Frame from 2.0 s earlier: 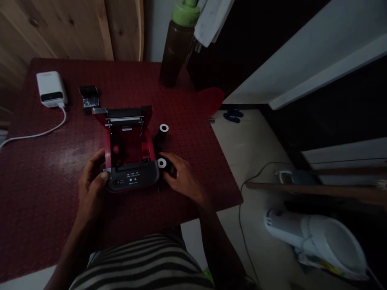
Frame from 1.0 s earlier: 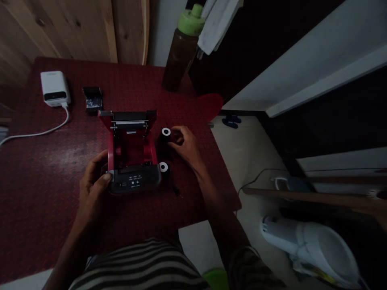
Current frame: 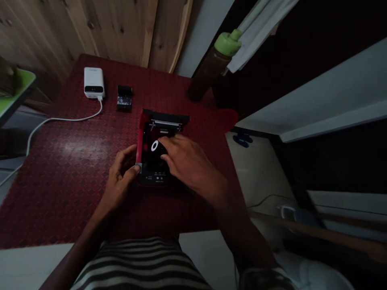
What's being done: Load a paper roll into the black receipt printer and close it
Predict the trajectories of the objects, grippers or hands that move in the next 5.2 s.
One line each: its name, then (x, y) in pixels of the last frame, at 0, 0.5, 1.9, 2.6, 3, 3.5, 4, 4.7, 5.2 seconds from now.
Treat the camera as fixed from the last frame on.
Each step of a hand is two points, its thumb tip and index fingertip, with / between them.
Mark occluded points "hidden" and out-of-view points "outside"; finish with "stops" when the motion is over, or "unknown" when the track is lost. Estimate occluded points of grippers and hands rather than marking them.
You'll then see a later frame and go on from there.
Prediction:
left hand: (140, 164)/(139, 147) (140, 164)/(139, 147) (145, 134)/(142, 127) (145, 154)/(139, 138) (142, 163)/(137, 146) stops
right hand: (164, 154)/(155, 151) (158, 151)/(149, 145) (175, 168)/(161, 167) (168, 173)/(162, 169) (192, 180)/(192, 170) (192, 175)/(192, 167) (191, 173)/(189, 165) (158, 150)/(148, 149) (160, 151)/(155, 147)

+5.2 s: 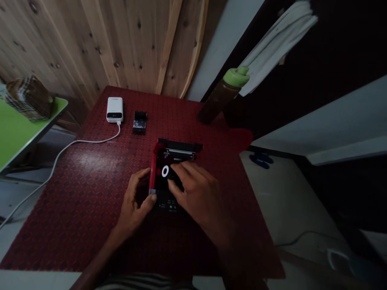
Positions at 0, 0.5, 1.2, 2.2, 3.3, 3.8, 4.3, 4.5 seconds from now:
black paper roll with white end: (170, 173) (215, 156) (197, 159) stops
black paper roll with white end: (198, 200) (198, 200) (198, 200) (169, 177) (170, 175) (171, 174) hidden hidden
left hand: (155, 191)/(151, 170) (155, 191)/(150, 169) (155, 191)/(151, 169) (155, 192)/(152, 171) (155, 192)/(151, 171) (167, 147)/(167, 131) (164, 160)/(163, 152) (159, 177)/(152, 156)
right hand: (173, 177)/(169, 173) (209, 155)/(213, 153) (205, 194)/(202, 187) (175, 178)/(167, 178) (169, 184)/(166, 189) (178, 184)/(170, 187) (182, 197)/(172, 199) (184, 203)/(171, 203)

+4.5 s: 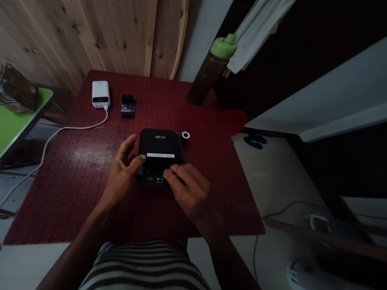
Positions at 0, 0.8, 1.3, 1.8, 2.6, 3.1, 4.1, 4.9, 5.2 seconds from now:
black paper roll with white end: (185, 138) (185, 138) (185, 138) (185, 138) (185, 138) (185, 138) (185, 138) (205, 136) (173, 152)
black paper roll with white end: hidden hidden hidden (159, 155) (158, 153) (156, 151) (189, 171) stops
left hand: (145, 153)/(138, 135) (144, 160)/(140, 146) (142, 163)/(139, 149) (144, 164)/(141, 148) (141, 167)/(139, 149) stops
right hand: (169, 174)/(159, 175) (171, 175)/(171, 165) (170, 188)/(178, 168) (169, 186)/(177, 167) (163, 150)/(156, 152) (157, 156)/(156, 156) (198, 184)/(194, 166) (196, 141)/(199, 134) (179, 159)/(174, 147)

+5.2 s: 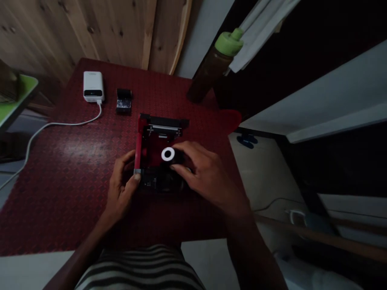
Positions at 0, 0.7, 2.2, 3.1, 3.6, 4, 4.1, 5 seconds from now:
black paper roll with white end: (170, 157) (153, 154) hidden hidden hidden (155, 161) (155, 161) (152, 153)
left hand: (135, 173)/(134, 152) (136, 173)/(133, 152) (141, 156)/(134, 138) (136, 170)/(132, 150) stops
right hand: (176, 163)/(172, 152) (156, 154)/(150, 153) (169, 177)/(157, 177) (172, 192)/(182, 174) (168, 190)/(173, 179) (168, 190)/(172, 181) (168, 191)/(173, 181) (152, 157)/(147, 156)

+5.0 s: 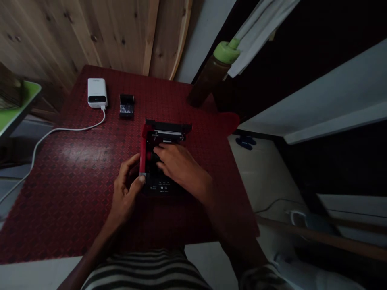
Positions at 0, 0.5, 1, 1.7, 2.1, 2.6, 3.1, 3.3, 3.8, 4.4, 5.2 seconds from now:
black paper roll with white end: (158, 156) (209, 143) (188, 143) stops
black paper roll with white end: (190, 177) (190, 177) (190, 177) (191, 176) (188, 163) (156, 159) (158, 159) (159, 159) (161, 158) hidden hidden
left hand: (143, 173)/(140, 155) (144, 172)/(140, 155) (143, 172)/(140, 155) (143, 172)/(140, 155) (143, 172)/(141, 156) (143, 173)/(141, 155) (143, 172)/(140, 156) (143, 172)/(141, 156) (139, 150)/(135, 137) (151, 154)/(139, 141) (148, 167)/(141, 153)
right hand: (159, 160)/(153, 160) (203, 147)/(206, 138) (182, 148)/(186, 140) (187, 178)/(186, 170) (187, 170)/(181, 160) (164, 160)/(158, 163) (165, 164)/(156, 169) (164, 168)/(158, 176) (171, 166)/(169, 175) (179, 178)/(168, 181) (182, 186)/(184, 177)

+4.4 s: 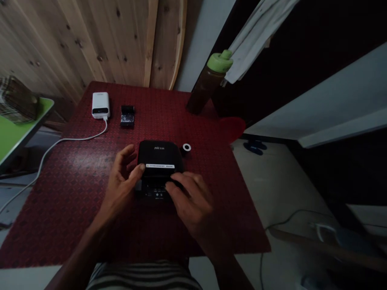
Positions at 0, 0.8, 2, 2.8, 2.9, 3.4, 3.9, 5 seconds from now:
black paper roll with white end: hidden hidden hidden (159, 168) (159, 168) (156, 165) (157, 165) (188, 194)
left hand: (145, 161)/(136, 148) (143, 174)/(139, 160) (141, 178)/(137, 164) (144, 177)/(141, 162) (143, 178)/(140, 163) (140, 181)/(138, 164) stops
right hand: (173, 184)/(162, 187) (177, 193)/(178, 183) (170, 202)/(176, 183) (171, 201)/(177, 183) (171, 202)/(178, 183) (161, 168)/(155, 169) (161, 170)/(157, 167) (188, 199)/(181, 191)

